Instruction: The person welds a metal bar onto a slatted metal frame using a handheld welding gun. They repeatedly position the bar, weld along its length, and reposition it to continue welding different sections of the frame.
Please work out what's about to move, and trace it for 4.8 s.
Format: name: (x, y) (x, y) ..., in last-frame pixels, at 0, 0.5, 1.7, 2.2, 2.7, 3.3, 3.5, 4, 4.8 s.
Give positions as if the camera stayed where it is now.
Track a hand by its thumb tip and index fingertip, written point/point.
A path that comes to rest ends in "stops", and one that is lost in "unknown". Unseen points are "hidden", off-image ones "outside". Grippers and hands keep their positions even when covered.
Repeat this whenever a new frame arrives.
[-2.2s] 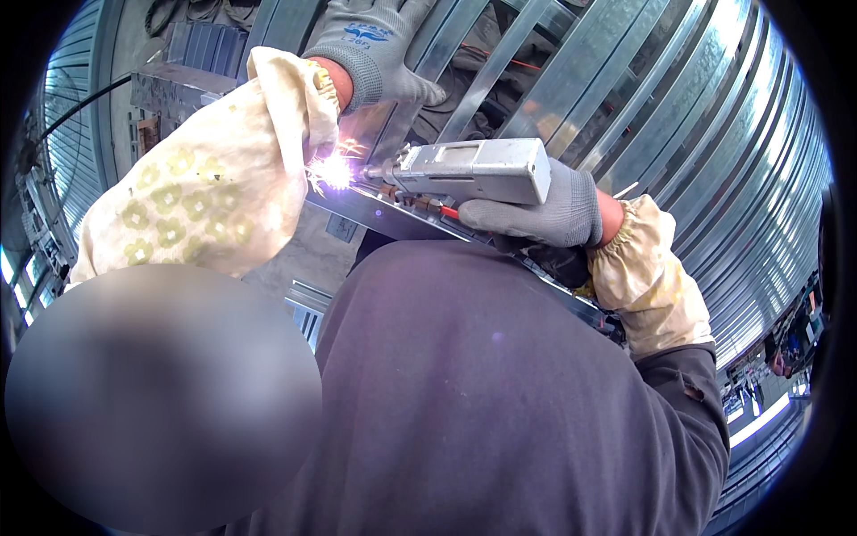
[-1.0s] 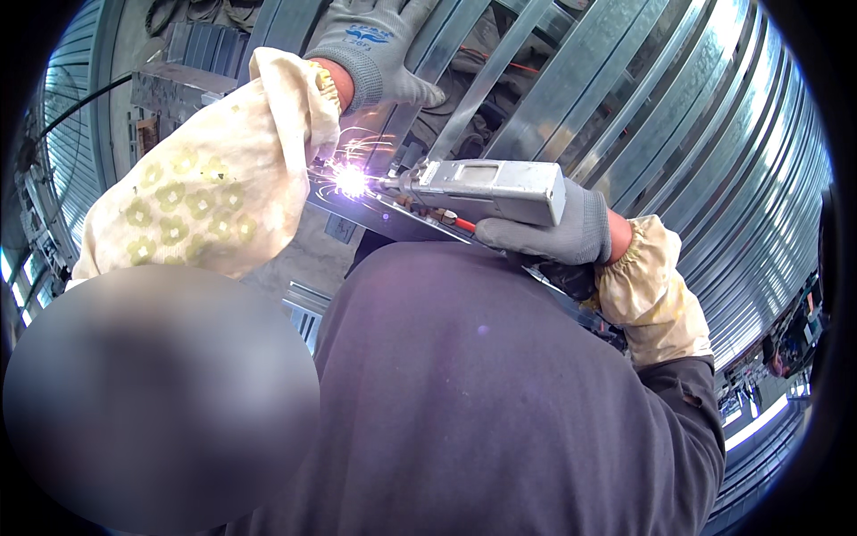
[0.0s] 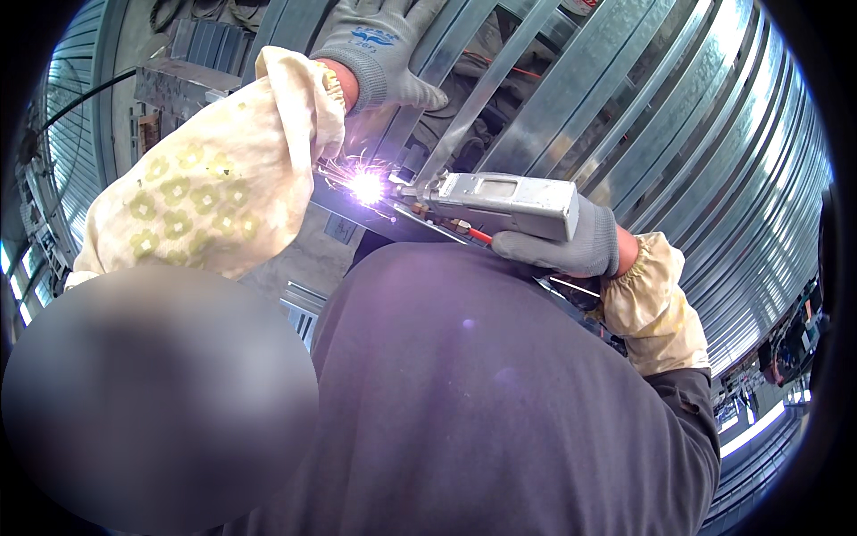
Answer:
silver handheld welding gun: (502, 205) (510, 214) (467, 197) (467, 194) (470, 195) (478, 198) (529, 224) (567, 277) (536, 271)
right hand: (499, 249)/(476, 194) (507, 258)/(483, 201) (456, 247)/(442, 198) (460, 244)/(439, 183) (461, 241)/(442, 186) (474, 249)/(453, 189) (518, 275)/(503, 207) (553, 320)/(545, 263) (525, 310)/(516, 253)

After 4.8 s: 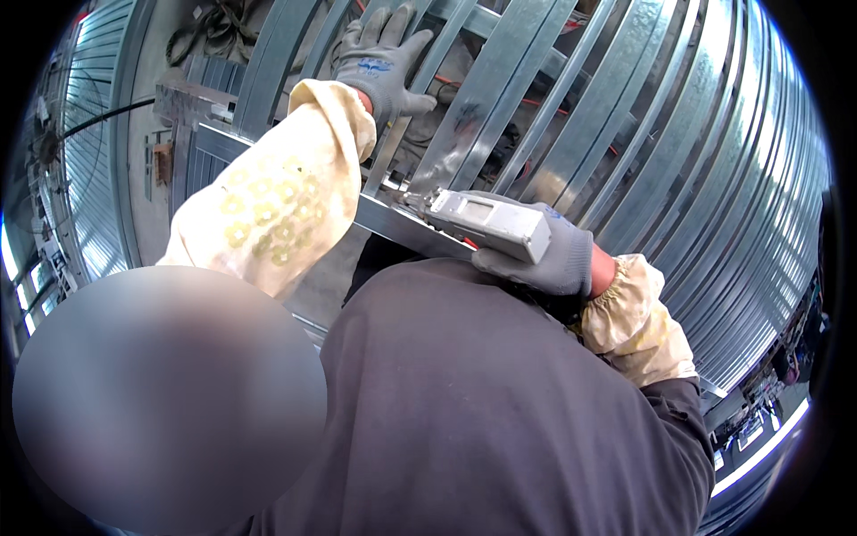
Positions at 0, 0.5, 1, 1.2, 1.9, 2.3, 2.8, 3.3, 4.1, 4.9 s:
silver handheld welding gun: (485, 222) (583, 272) (548, 282) (572, 297) (791, 324) hidden (519, 155) (462, 140) stops
left hand: (421, 96)/(428, 28) (383, 169)/(366, 88) (384, 176)/(373, 89) (385, 175)/(374, 89) (389, 169)/(376, 82) (377, 131)/(369, 77) (417, 108)/(402, 31) (420, 107)/(403, 32) (423, 112)/(407, 35) unknown
right hand: (479, 262)/(464, 209) (568, 313)/(572, 266) (527, 317)/(540, 269) (543, 335)/(558, 288) unknown

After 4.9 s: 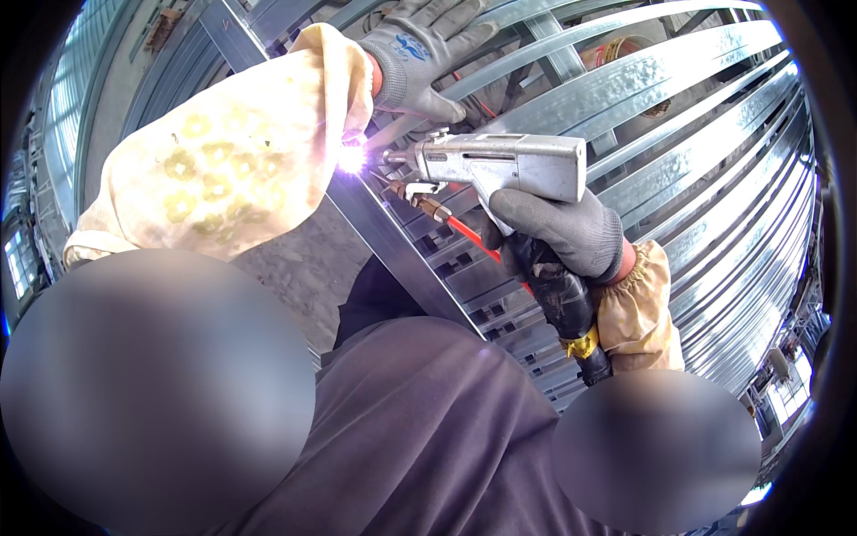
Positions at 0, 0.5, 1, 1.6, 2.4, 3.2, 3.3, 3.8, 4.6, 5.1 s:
silver handheld welding gun: (494, 166) (498, 174) (502, 180) (559, 291) (591, 245) (559, 219) (555, 226) (570, 233) (570, 227) (555, 233)
right hand: (495, 201)/(471, 179) (500, 204)/(476, 182) (505, 211)/(476, 189) (553, 332)/(532, 285) (587, 273)/(559, 273) (553, 258)/(528, 239) (549, 264)/(527, 245) (562, 272)/(537, 244) (559, 271)/(534, 251) (550, 273)/(523, 246)

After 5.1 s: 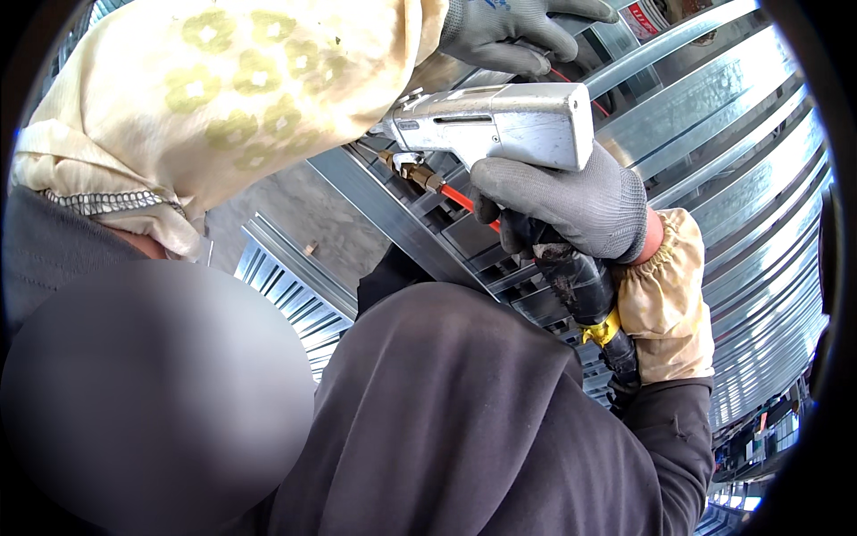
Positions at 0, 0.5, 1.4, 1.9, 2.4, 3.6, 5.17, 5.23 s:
left hand: (535, 66)/(557, 49) (528, 65)/(558, 52) (527, 63)/(553, 48) (529, 58)/(550, 43) (525, 54)/(548, 40) (524, 39)/(550, 27) (508, 30)/(520, 19) (507, 30)/(521, 20)
right hand: (477, 176)/(459, 152) (466, 177)/(449, 154) (468, 170)/(456, 139) (474, 167)/(458, 143) (471, 166)/(465, 153) (479, 170)/(471, 162) (486, 169)/(478, 156) (487, 171)/(479, 155)

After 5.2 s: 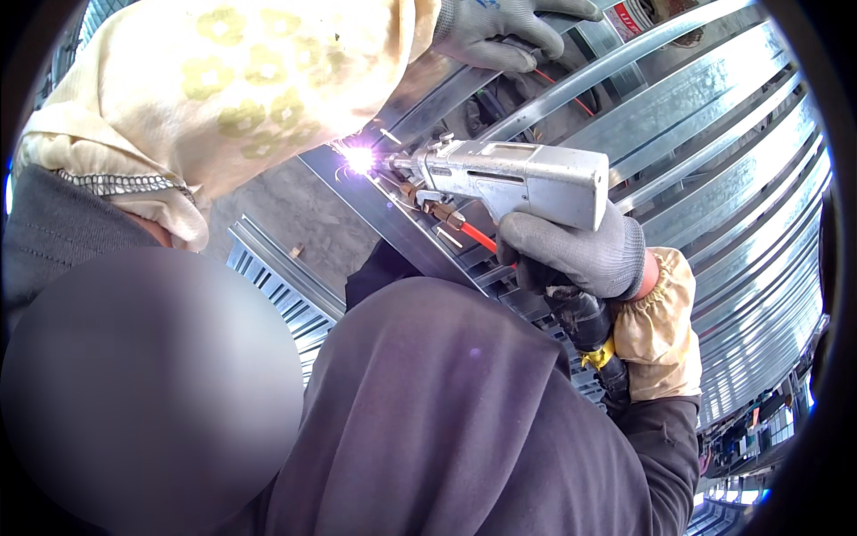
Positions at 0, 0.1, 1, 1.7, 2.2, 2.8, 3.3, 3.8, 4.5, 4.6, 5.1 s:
silver handheld welding gun: (512, 180) (512, 180) (512, 182) (514, 183) (514, 177) (532, 186) (533, 190) (523, 187) (621, 233) (621, 231) (647, 233)
left hand: (523, 61)/(536, 49) (522, 60)/(536, 50) (511, 54)/(535, 47) (506, 56)/(534, 47) (509, 45)/(535, 35) (511, 72)/(540, 6) (504, 80)/(533, 6) (458, 76)/(509, 9) (419, 96)/(429, 3) (417, 91)/outside (415, 93)/outside
right hand: (505, 223)/(491, 199) (505, 225)/(492, 198) (505, 229)/(487, 196) (507, 233)/(490, 196) (513, 219)/(489, 175) (526, 228)/(507, 187) (525, 232)/(512, 197) (514, 232)/(503, 211) (618, 281)/(600, 241) (615, 280)/(596, 239) (645, 283)/(629, 229)

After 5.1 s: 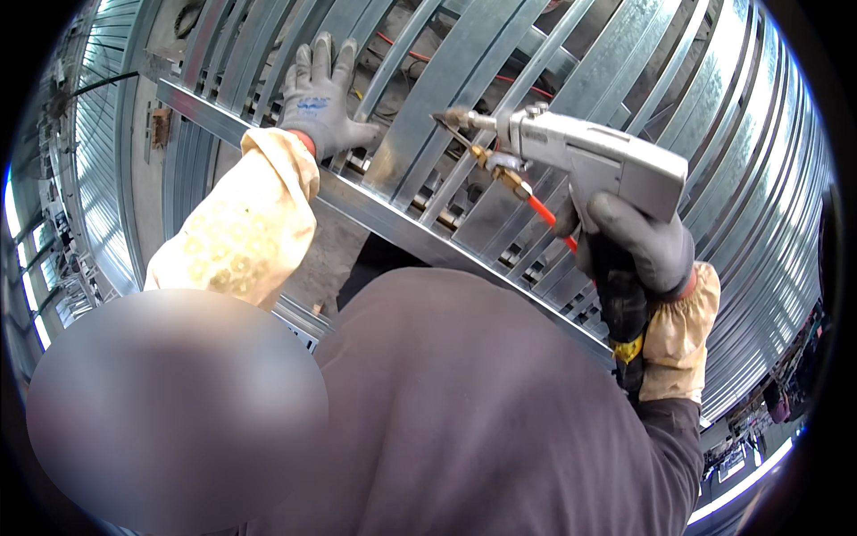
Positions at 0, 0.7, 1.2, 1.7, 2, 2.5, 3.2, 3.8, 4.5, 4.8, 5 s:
silver handheld welding gun: (587, 155) (712, 154) (698, 158) (695, 162) stops
left hand: (363, 125)/(348, 38) (378, 121)/(360, 37) (371, 121)/(350, 39) (381, 124)/(356, 45) (391, 116)/(359, 42) (389, 109)/(335, 59) (374, 106)/(325, 56) (370, 101)/(322, 51) (380, 112)/(331, 52) stops
right hand: (597, 198)/(569, 161) (722, 174)/(687, 176) (707, 171)/(679, 164) (671, 179)/(702, 164) (427, 95)/(409, 31) (376, 84)/(344, 52) (372, 88)/(330, 48) (366, 76)/(327, 44) (482, 159)/(395, 120) (467, 147)/(396, 120) (489, 157)/(456, 102)

